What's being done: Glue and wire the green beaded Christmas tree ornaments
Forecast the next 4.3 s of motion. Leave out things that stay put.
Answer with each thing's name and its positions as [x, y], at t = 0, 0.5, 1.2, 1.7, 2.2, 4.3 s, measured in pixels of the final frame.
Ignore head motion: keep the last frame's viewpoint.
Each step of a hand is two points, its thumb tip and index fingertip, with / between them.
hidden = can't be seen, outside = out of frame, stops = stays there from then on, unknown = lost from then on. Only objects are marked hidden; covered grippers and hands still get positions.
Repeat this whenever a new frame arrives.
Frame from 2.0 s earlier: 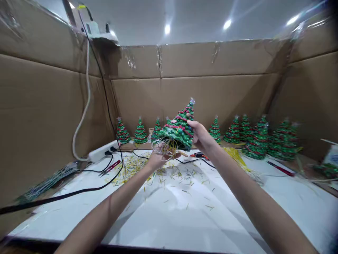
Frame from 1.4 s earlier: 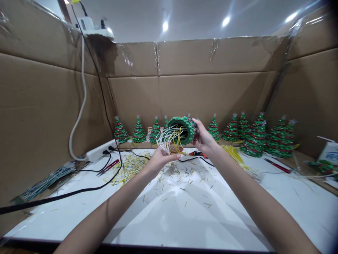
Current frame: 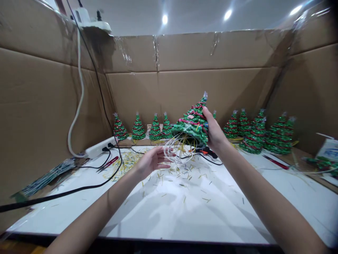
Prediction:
green Christmas tree ornament: [194, 124] [197, 128] [190, 131] [179, 142] [200, 133] hidden
left hand: [164, 147]/[173, 150] [174, 153]/[178, 156] [156, 140]/[182, 152] [166, 140]/[172, 139] [190, 128]/[181, 125] [248, 174]/[249, 168]
right hand: [203, 107]/[191, 112] [205, 111]/[191, 117] [201, 120]/[191, 114] [187, 138]/[182, 121] [207, 128]/[205, 122] unknown

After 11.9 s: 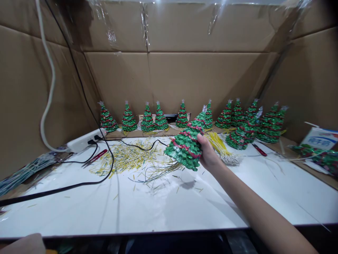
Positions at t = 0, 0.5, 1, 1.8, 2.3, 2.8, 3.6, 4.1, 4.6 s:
green Christmas tree ornament: [187, 144] [191, 150] [179, 152] [172, 157] stops
right hand: [196, 134]/[188, 135] [202, 142]/[187, 136] [180, 150]/[178, 141] [173, 157]/[171, 145] [174, 152]/[173, 134] [186, 146]/[184, 134] [232, 151]/[231, 154] [233, 149]/[231, 152] [231, 146]/[228, 156]

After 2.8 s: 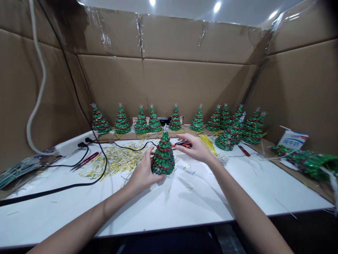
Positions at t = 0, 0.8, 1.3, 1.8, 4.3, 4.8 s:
right hand: [177, 147]/[175, 136] [219, 152]/[218, 155] [219, 150]/[219, 153] [218, 148]/[216, 156] [227, 148]/[221, 153] [224, 150]/[219, 150]

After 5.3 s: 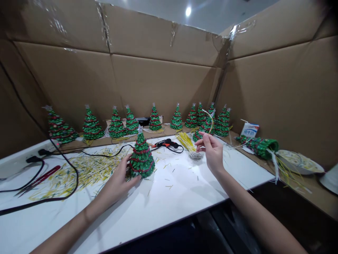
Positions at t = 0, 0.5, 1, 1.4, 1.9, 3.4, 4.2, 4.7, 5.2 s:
green Christmas tree ornament: [141, 157] [140, 158] [139, 159] [140, 159] [137, 163] [141, 171] [137, 172] stops
yellow and white LED wire: [210, 131] [159, 131] [155, 156] [168, 163] [195, 145] [174, 164] [166, 177] [157, 184] [164, 181]
left hand: [139, 174]/[133, 154] [136, 171]/[132, 147] [140, 182]/[135, 149] [141, 179]/[138, 154] [130, 186]/[135, 156] [132, 181]/[132, 153] [129, 176]/[132, 175] [133, 178]/[136, 175] [135, 175]/[137, 175]
right hand: [205, 135]/[199, 133] [154, 132]/[148, 132] [143, 150]/[143, 153] [144, 151]/[148, 158] [174, 128]/[175, 137] [150, 167]/[143, 165] [145, 172]/[139, 172] stops

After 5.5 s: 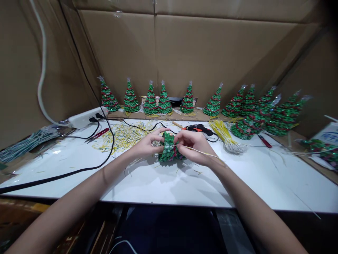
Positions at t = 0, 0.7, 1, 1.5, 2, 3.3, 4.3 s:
yellow and white LED wire: [207, 155] [190, 145] [188, 142] [184, 140] [176, 140] [173, 145] hidden
left hand: [169, 149]/[171, 148] [166, 149]/[165, 151] [164, 146]/[162, 149] [161, 143]/[162, 145] [164, 154]/[165, 153] [165, 152]/[165, 153] [168, 151]/[166, 152]
right hand: [181, 149]/[176, 146] [177, 146]/[178, 145] [175, 144]/[174, 148] [182, 144]/[180, 141] [179, 140]/[182, 142] [174, 146]/[175, 147] [170, 163]/[164, 163]

